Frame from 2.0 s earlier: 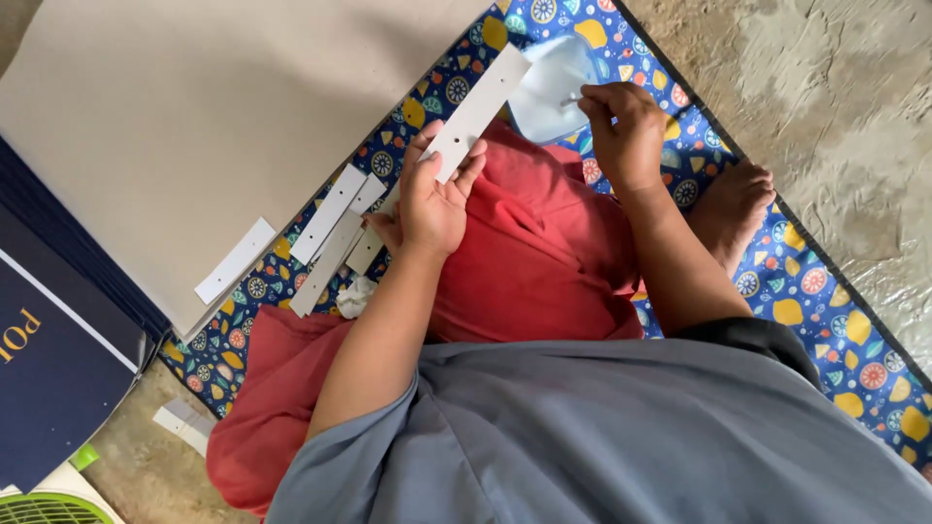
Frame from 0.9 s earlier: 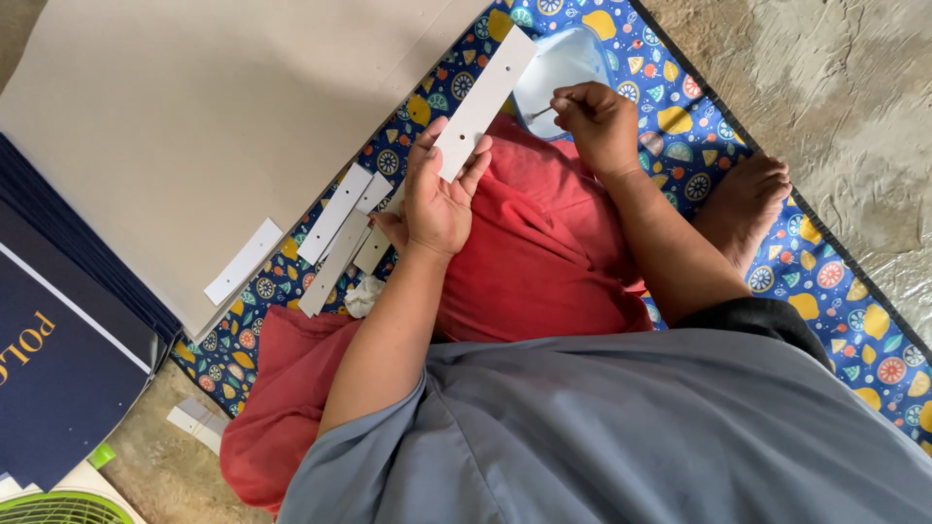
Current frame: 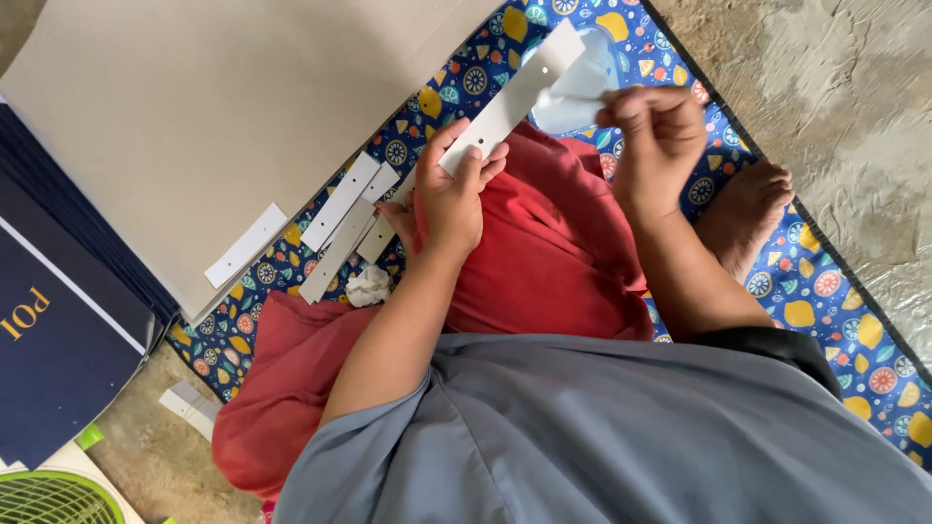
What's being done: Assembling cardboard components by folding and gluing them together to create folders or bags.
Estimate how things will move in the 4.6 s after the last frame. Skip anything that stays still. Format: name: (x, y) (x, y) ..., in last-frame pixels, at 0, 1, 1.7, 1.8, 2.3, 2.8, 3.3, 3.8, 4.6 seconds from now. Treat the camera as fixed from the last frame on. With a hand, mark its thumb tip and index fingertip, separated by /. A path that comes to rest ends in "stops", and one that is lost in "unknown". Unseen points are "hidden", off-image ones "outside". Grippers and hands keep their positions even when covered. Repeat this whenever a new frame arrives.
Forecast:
white cardboard strip with two holes: (513, 98) (515, 109) (519, 116) (519, 113) (511, 114) (467, 101) (434, 135) (426, 107) (380, 60)
thin glue brush: (577, 99) (548, 120) (507, 151) (507, 148) (500, 158) (571, 88) hidden hidden hidden
left hand: (476, 154)/(465, 124) (466, 159)/(464, 131) (471, 164)/(470, 139) (470, 164)/(469, 138) (464, 162)/(461, 135) (425, 160)/(433, 140) (404, 185)/(401, 175) (393, 150)/(344, 111) (377, 113)/(343, 100)
right hand: (626, 100)/(634, 102) (566, 127)/(569, 127) (518, 165)/(524, 161) (530, 156)/(533, 154) (519, 168)/(519, 163) (581, 94)/(582, 80) (494, 126)/(461, 69) (489, 101)/(462, 53) (480, 44)/(479, 23)

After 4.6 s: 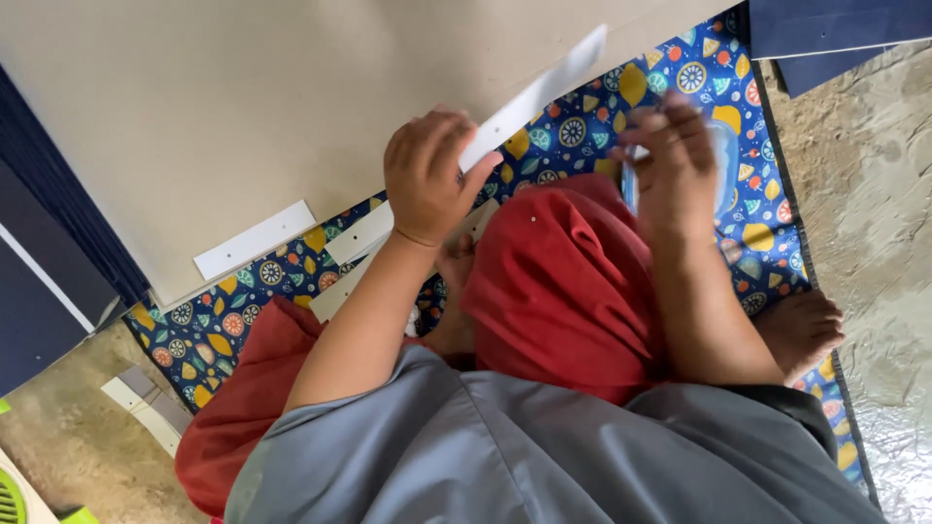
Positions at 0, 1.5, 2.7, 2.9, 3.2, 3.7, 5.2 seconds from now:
white cardboard strip with two holes: (532, 99) (638, 56) (565, 71) (461, 95) (391, 117) (424, 87) (418, 141)
large navy and beige cardboard sheet: (306, 95) (331, 107) (333, 121) (342, 132) (337, 143) (346, 131) (367, 134)
left hand: (500, 150)/(473, 126) (417, 159)/(419, 142) (351, 194)/(346, 181) (346, 195)/(348, 189) (353, 193)/(306, 217) (387, 178)/(386, 176) (431, 171)/(445, 163)
right hand: (642, 122)/(649, 101) (572, 110)/(581, 81) (521, 138)/(532, 102) (452, 142)/(451, 111) (393, 146)/(393, 121) (431, 124)/(431, 94) (427, 161)/(425, 151)

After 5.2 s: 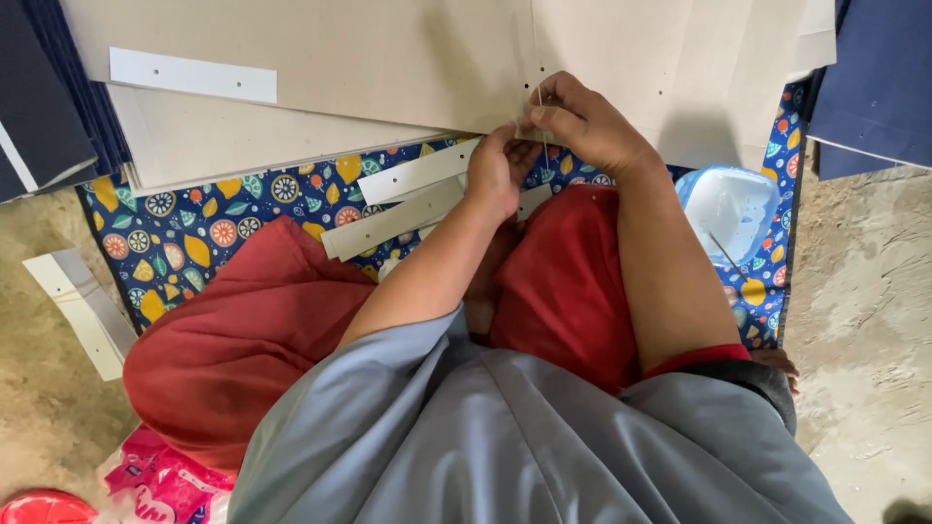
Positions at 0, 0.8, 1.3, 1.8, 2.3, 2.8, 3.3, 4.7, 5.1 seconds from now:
white cardboard strip with two holes: (539, 90) (528, 76) (562, 69) (647, 68) (613, 79) (640, 67) (555, 119) (550, 131) (551, 132)
large navy and beige cardboard sheet: (459, 55) (457, 58) (455, 58) (444, 56) (444, 58) (441, 64) (448, 60) (451, 67) (453, 67)
left hand: (507, 125)/(522, 124) (512, 125)/(526, 124) (511, 122)/(524, 125) (553, 126)/(562, 130) (561, 124)/(575, 135) (559, 134)/(566, 136) (473, 120)/(502, 120) (505, 125)/(505, 124) (507, 126)/(507, 125)
right hand: (543, 115)/(535, 104) (534, 115)/(533, 100) (561, 100)/(559, 84) (630, 115)/(632, 89) (611, 123)/(605, 102) (627, 116)/(640, 78) (595, 149)/(596, 112) (591, 158)/(587, 118) (591, 159)/(589, 115)

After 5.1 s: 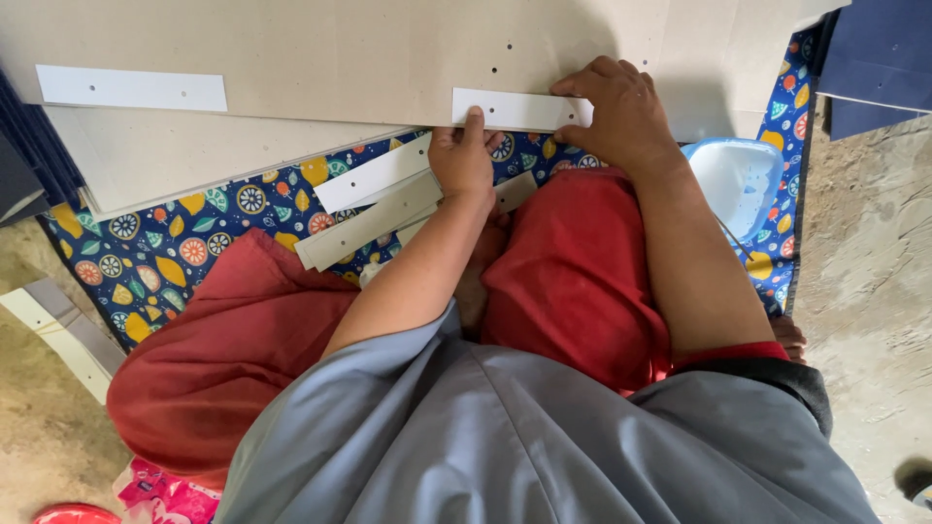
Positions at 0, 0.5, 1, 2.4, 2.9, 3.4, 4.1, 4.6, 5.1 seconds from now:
white cardboard strip with two holes: (521, 112) (526, 111) (527, 110) (533, 86) (533, 82) (533, 82) (534, 79) (542, 64) (545, 59)
large navy and beige cardboard sheet: (408, 55) (408, 52) (412, 51) (406, 34) (410, 34) (411, 33) (412, 29) (420, 9) (420, 9)
left hand: (474, 111)/(475, 110) (471, 112)/(472, 107) (470, 111)/(471, 106) (478, 87)/(475, 79) (478, 86)/(475, 80) (478, 86)/(475, 79) (475, 84)/(476, 85) (508, 104)/(508, 106) (533, 130)/(525, 65)
right hand: (567, 136)/(560, 89) (589, 138)/(581, 96) (587, 139)/(580, 95) (594, 107)/(591, 88) (593, 105)/(590, 84) (592, 106)/(590, 84) (595, 102)/(597, 73) (599, 80)/(600, 63) (600, 80)/(601, 62)

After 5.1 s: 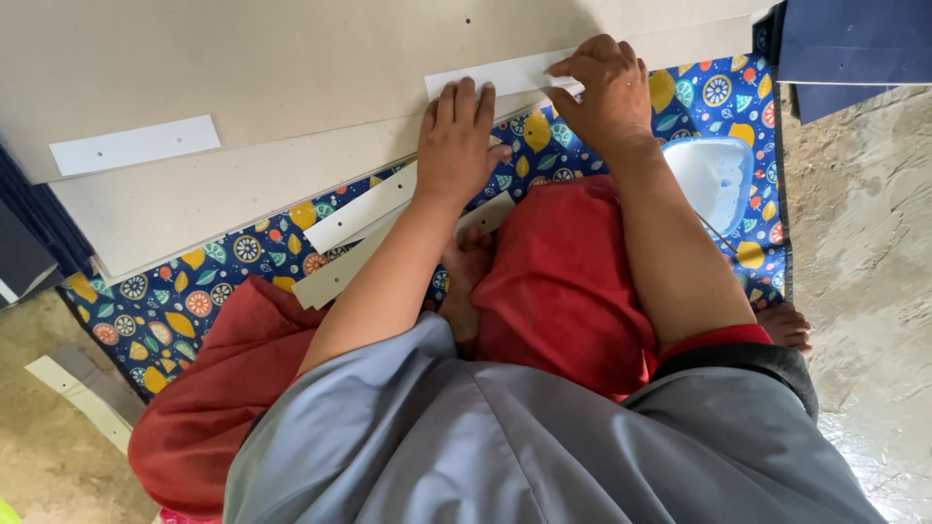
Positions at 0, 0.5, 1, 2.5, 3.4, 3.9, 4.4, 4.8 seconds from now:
white cardboard strip with two holes: (504, 77) (504, 85) (509, 79) (514, 81) (519, 81) (515, 81) (523, 79) (518, 86)
large navy and beige cardboard sheet: (371, 52) (371, 52) (371, 52) (371, 52) (375, 45) (367, 43) (383, 34) (372, 39)
left hand: (503, 144)/(485, 86) (501, 141)/(488, 89) (494, 137)/(488, 87) (455, 111)/(468, 75) (471, 118)/(474, 61) (474, 118)/(480, 88) (488, 125)/(488, 83) (503, 141)/(499, 91)
right hand: (560, 90)/(557, 73) (579, 86)/(558, 71) (508, 100)/(501, 81) (610, 76)/(600, 43) (637, 56)/(644, 38) (645, 60)/(652, 36) (671, 58)/(703, 3) (688, 47)/(792, 30)

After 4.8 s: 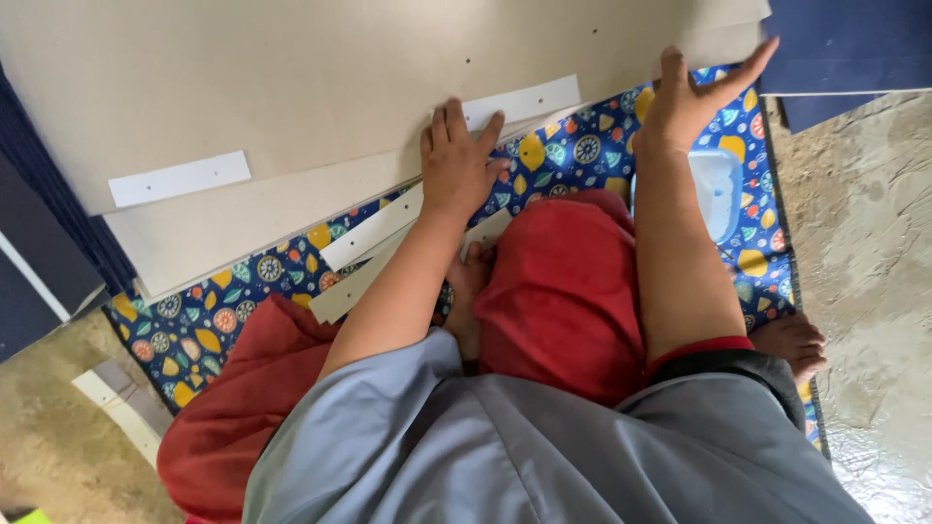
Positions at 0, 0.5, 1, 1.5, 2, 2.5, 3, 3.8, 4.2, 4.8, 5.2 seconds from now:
white cardboard strip with two holes: (513, 106) (518, 110) (488, 122) (474, 96) (476, 95) (477, 97) (473, 95) hidden hidden hidden hidden
large navy and beige cardboard sheet: (371, 70) (356, 28) (327, 6) (325, 3) outside (327, 1) (323, 5) (312, 172) (291, 352) (228, 427) (255, 384)
left hand: (502, 158)/(495, 112) (492, 140)/(490, 106) (472, 115)/(485, 72) (492, 127)/(496, 79) (505, 133)/(498, 79) (505, 134)/(499, 79) (501, 128)/(494, 76) (370, 299)/(384, 259) outside/(225, 490) outside outside
right hand: (675, 62)/(772, 40) (627, 47)/(644, 14) (502, 116)/(498, 88) (535, 84)/(535, 53) (532, 77)/(564, 25) (597, 79)/(591, 56) (602, 75)/(615, 58) (500, 247)/(512, 217) (303, 492)/(287, 446) outside/(211, 512) (262, 453)/(241, 447)

